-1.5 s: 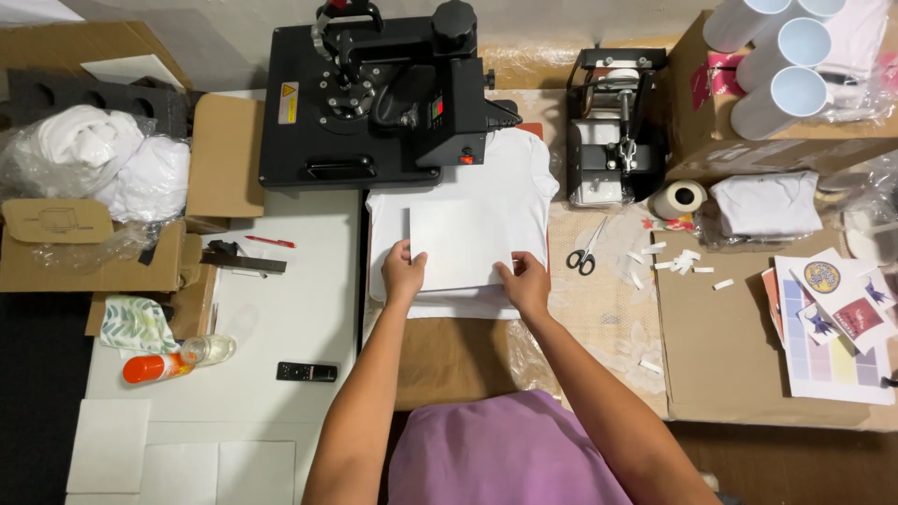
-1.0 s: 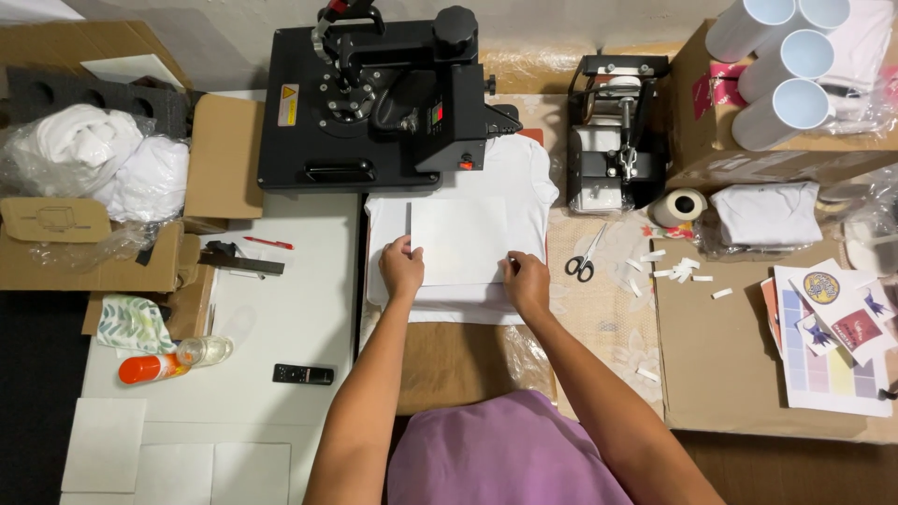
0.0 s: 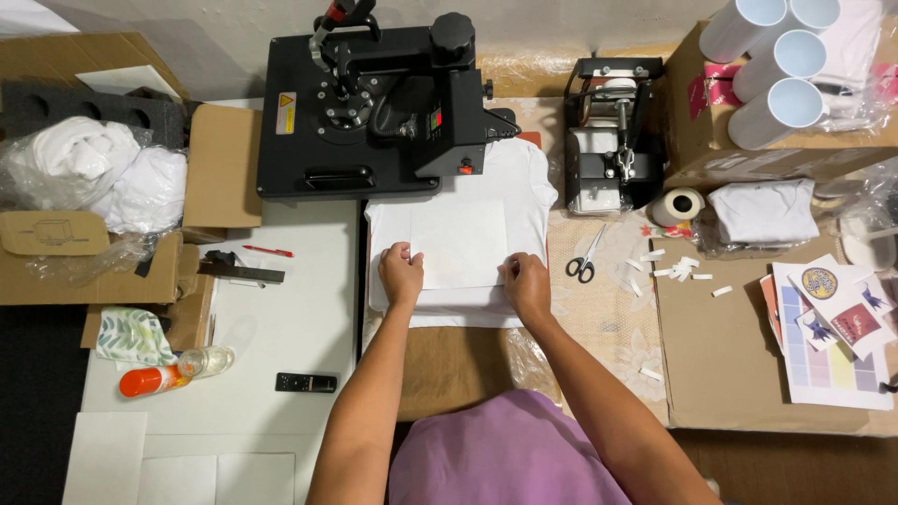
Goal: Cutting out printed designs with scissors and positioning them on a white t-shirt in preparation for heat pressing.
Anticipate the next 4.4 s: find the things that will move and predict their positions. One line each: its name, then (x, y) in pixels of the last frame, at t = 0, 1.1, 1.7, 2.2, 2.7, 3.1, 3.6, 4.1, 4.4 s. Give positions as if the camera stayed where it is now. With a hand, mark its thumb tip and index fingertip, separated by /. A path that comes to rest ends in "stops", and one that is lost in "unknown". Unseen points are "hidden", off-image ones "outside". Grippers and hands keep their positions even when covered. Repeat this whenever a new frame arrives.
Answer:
right hand: (502, 267)/(511, 262) (597, 363)/(603, 358) (588, 349)/(593, 342) (528, 309)/(534, 299) (500, 283)/(513, 277) (499, 274)/(507, 276) (500, 266)/(502, 271) (500, 266)/(504, 272) (498, 268)/(509, 268)

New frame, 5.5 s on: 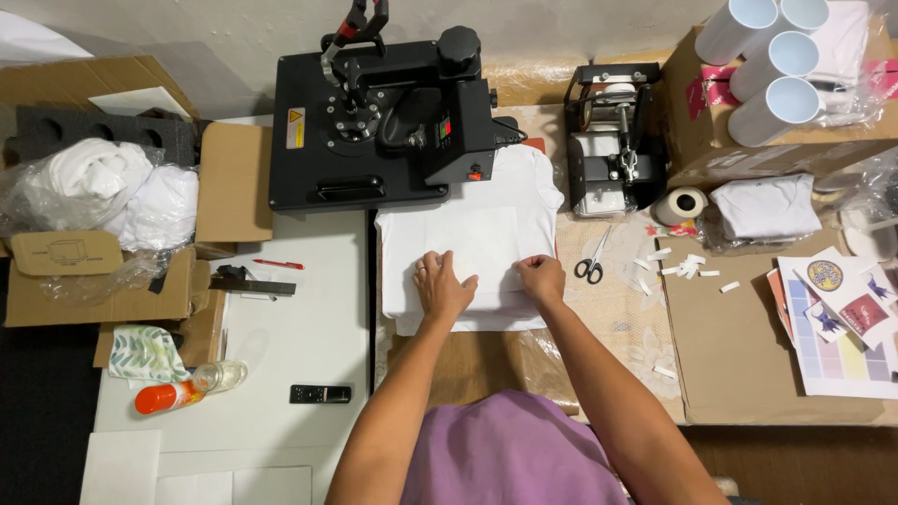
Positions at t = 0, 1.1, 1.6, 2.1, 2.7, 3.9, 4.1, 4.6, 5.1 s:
small white tape strip: (664, 370) (664, 370) (664, 370) (664, 370) (664, 370) (664, 370) (664, 370) (649, 371) (643, 356)
left hand: (475, 279)/(451, 257) (444, 271)/(425, 259) (446, 273)/(427, 258) (483, 269)/(472, 241) (478, 276)/(470, 245) (481, 251)/(467, 227) (482, 253)/(471, 228) (486, 254)/(473, 227) (528, 338)/(522, 322)
right hand: (518, 266)/(522, 267) (517, 268)/(522, 260) (516, 269)/(520, 260) (515, 267)/(519, 260) (455, 276)/(467, 242) (477, 262)/(495, 230) (515, 281)/(525, 246) (641, 382)/(651, 360) (665, 379)/(658, 371)

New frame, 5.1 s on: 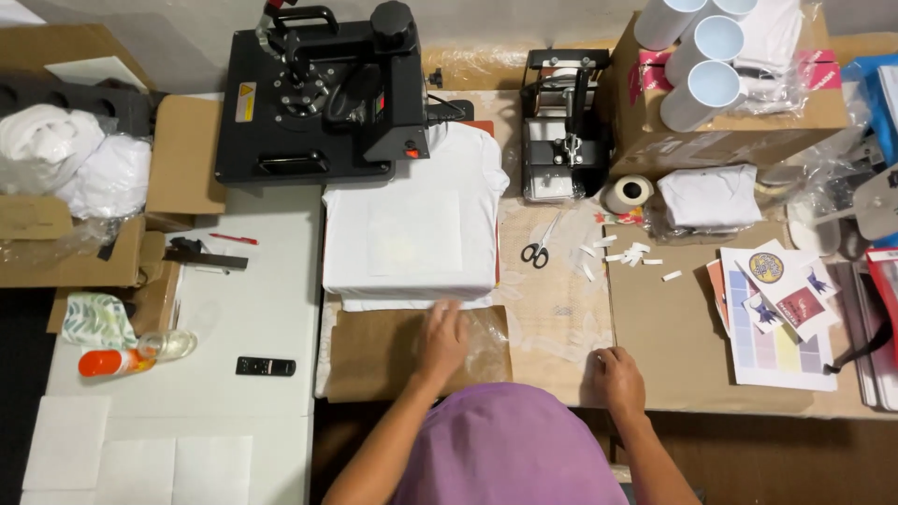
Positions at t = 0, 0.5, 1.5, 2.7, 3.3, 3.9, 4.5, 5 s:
small white tape strip: (577, 339) (558, 314) (490, 337) (620, 350) (517, 294) (467, 236) stops
left hand: (463, 317)/(460, 301) (531, 336)/(526, 317) (484, 337)/(489, 347) (558, 260)/(560, 252) (512, 292)/(513, 287) (465, 241)/(461, 242) (461, 235)/(456, 240) (457, 237)/(445, 244)
right hand: (601, 363)/(596, 356) (572, 318)/(579, 296) (508, 337)/(496, 332) (628, 353)/(625, 341) (521, 304)/(521, 288) (471, 240)/(480, 231) stops

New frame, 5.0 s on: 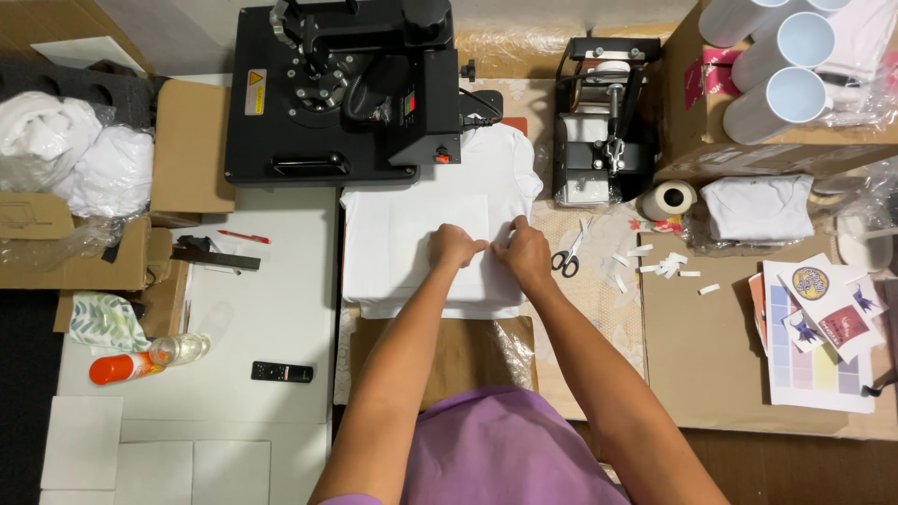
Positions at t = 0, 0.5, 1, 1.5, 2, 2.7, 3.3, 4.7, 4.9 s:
small white tape strip: (620, 283) (620, 283) (620, 283) (622, 289) (618, 280) (642, 324) (648, 348) (872, 352) (852, 352)
left hand: (485, 245)/(471, 251) (479, 249)/(465, 257) (468, 242)/(455, 246) (532, 333)/(522, 337) (571, 363)/(563, 367) (648, 342)/(640, 329) (649, 370)/(644, 343) (857, 365)/(843, 349) (838, 366)/(826, 352)
right hand: (498, 245)/(513, 232) (488, 267)/(489, 246) (536, 282)/(548, 263) (615, 292)/(625, 279) (620, 286)/(619, 284) (649, 315)/(649, 306) (650, 351)/(653, 326) outside outside

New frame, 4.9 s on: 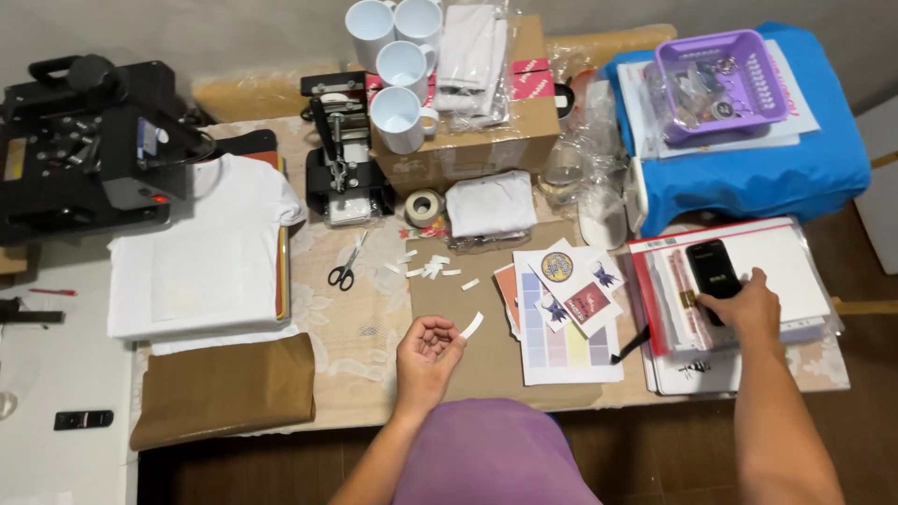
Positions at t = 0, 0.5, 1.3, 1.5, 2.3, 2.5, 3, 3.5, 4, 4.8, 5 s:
small white tape strip: (471, 325) (406, 329) (268, 363) (172, 390) (112, 486) (95, 489) (295, 390) (301, 350) (258, 349) (117, 290) (131, 286)
black smartphone: (716, 278) (642, 210) (531, 100) stops
left hand: (462, 340)/(452, 328) (408, 344)/(396, 336) (296, 374)/(281, 366) (249, 390)/(237, 370) (197, 459)/(170, 450) (173, 464)/(145, 459) (269, 361)/(278, 355) (337, 280)/(346, 269) (296, 348)/(302, 337) (155, 288)/(160, 289) (166, 282)/(167, 284)
right hand: (697, 296)/(753, 273) (622, 236)/(682, 219) (308, 319)/(311, 311) (227, 394)/(214, 386) (191, 466)/(186, 454) (182, 454)/(185, 448) (331, 383)/(333, 379) (326, 371)/(328, 361) (277, 362)/(283, 334) (145, 348)/(150, 305) (150, 351)/(156, 306)

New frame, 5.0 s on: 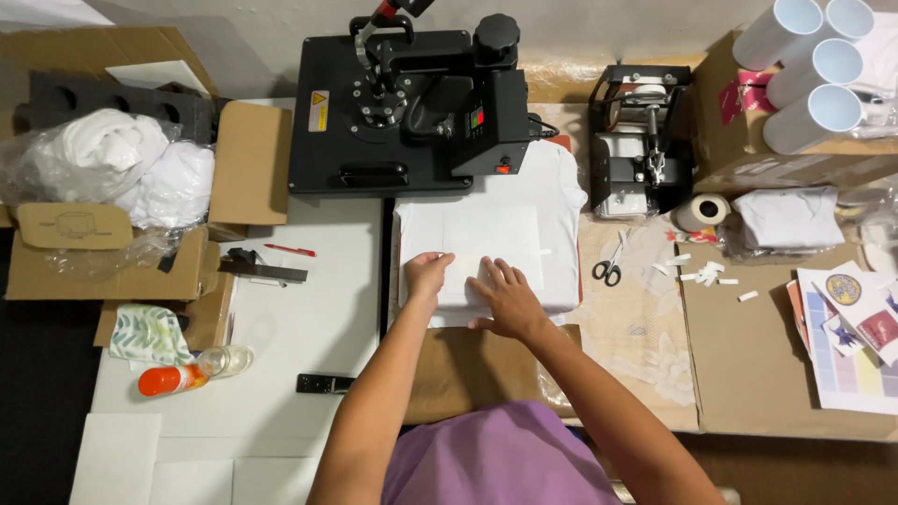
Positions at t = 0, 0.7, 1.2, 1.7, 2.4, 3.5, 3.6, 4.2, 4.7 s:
small white tape strip: hidden hidden hidden hidden hidden hidden hidden (690, 268) (679, 320)
left hand: (453, 256)/(445, 258) (450, 260)/(441, 260) (444, 262)/(430, 260) (440, 256)/(423, 251) (426, 255)/(408, 245) (568, 353)/(564, 355) (599, 360)/(592, 366) (632, 375)/(622, 383) (668, 327)/(669, 325)
right hand: (470, 325)/(469, 280) (469, 321)/(468, 282) (468, 319)/(467, 281) (468, 316)/(467, 281) (467, 316)/(469, 282) (695, 320)/(703, 309) (701, 304)/(707, 291) (692, 273)/(689, 266) (702, 323)/(694, 312)

